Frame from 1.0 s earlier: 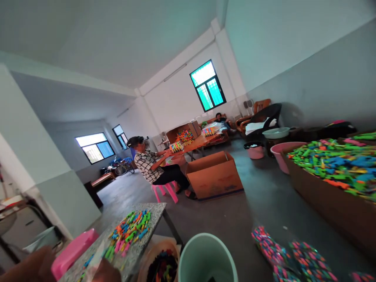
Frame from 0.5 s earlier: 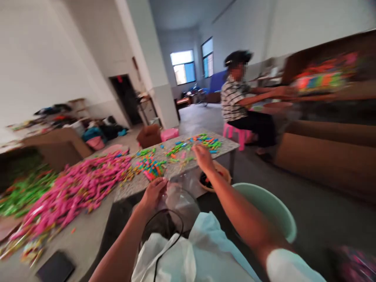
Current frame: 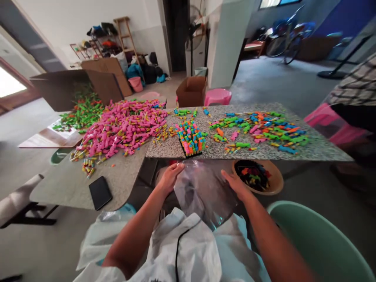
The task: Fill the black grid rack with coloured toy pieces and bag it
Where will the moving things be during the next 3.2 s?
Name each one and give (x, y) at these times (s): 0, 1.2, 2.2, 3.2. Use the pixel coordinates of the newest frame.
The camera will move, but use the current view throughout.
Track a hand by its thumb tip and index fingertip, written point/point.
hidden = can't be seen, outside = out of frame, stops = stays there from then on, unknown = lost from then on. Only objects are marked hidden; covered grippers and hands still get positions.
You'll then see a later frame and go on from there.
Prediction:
clear plastic bag: (200, 190) (193, 175) (194, 166) (160, 173)
left hand: (184, 166)/(184, 170) (167, 167)/(168, 169) (201, 181)/(199, 181) (140, 177)/(138, 185)

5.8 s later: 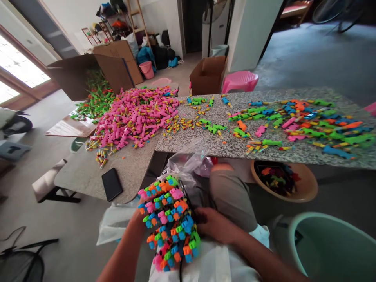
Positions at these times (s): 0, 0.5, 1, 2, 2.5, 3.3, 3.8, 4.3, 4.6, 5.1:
clear plastic bag: (183, 167) (187, 167) (182, 168) (173, 160) (171, 149) (180, 149) (177, 150) (173, 149) (175, 150) (180, 152)
black rack filled with coloured toys: (169, 222) (173, 221) (177, 220) (175, 214) (177, 211) (185, 207) (183, 207) (184, 207) (187, 206) (189, 201)
right hand: (196, 232)/(192, 226) (184, 181)/(181, 177) (188, 178)/(182, 181) (193, 175)/(189, 180) (206, 198)/(202, 193) (201, 180)/(199, 178) (200, 182)/(198, 180) (209, 196)/(206, 193) (212, 203)/(209, 199) (215, 201)/(213, 197)

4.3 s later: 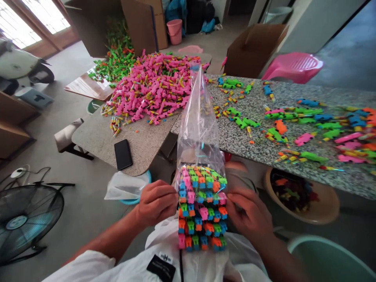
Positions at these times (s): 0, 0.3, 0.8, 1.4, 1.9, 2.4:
clear plastic bag: (200, 137) (201, 139) (205, 143) (207, 154) (201, 167) (210, 176)
black rack filled with coloured toys: (202, 208) (203, 205) (205, 202) (205, 202) (203, 199) (207, 190)
left hand: (176, 201)/(180, 199) (179, 212)/(185, 212) (182, 204)/(187, 208) (179, 218)/(184, 218) (174, 216)/(180, 221) (178, 177)/(177, 181)
right hand: (227, 199)/(226, 196) (227, 205)/(226, 202) (232, 205)/(232, 202) (229, 221)/(228, 218) (228, 222)/(227, 221) (237, 187)/(237, 190)

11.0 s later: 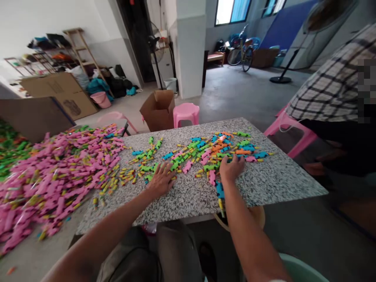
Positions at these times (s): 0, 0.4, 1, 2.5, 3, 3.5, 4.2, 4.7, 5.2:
left hand: (173, 179)/(175, 172) (177, 186)/(176, 172) (167, 167)/(167, 157) outside outside (29, 215)/(21, 215) (68, 232)/(42, 225) (96, 211)/(78, 199) (130, 188)/(121, 176)
right hand: (226, 156)/(232, 154) (221, 173)/(227, 169) (181, 169)/(189, 161) (150, 200)/(154, 191) unknown

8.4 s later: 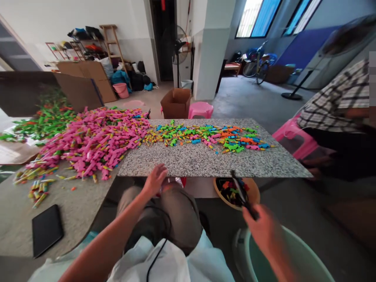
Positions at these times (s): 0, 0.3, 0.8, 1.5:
empty black grid rack: hidden (158, 179) (150, 169) (156, 170)
left hand: (165, 171)/(164, 165) (153, 176)/(153, 167) (139, 167)/(140, 160) (153, 182)/(154, 170)

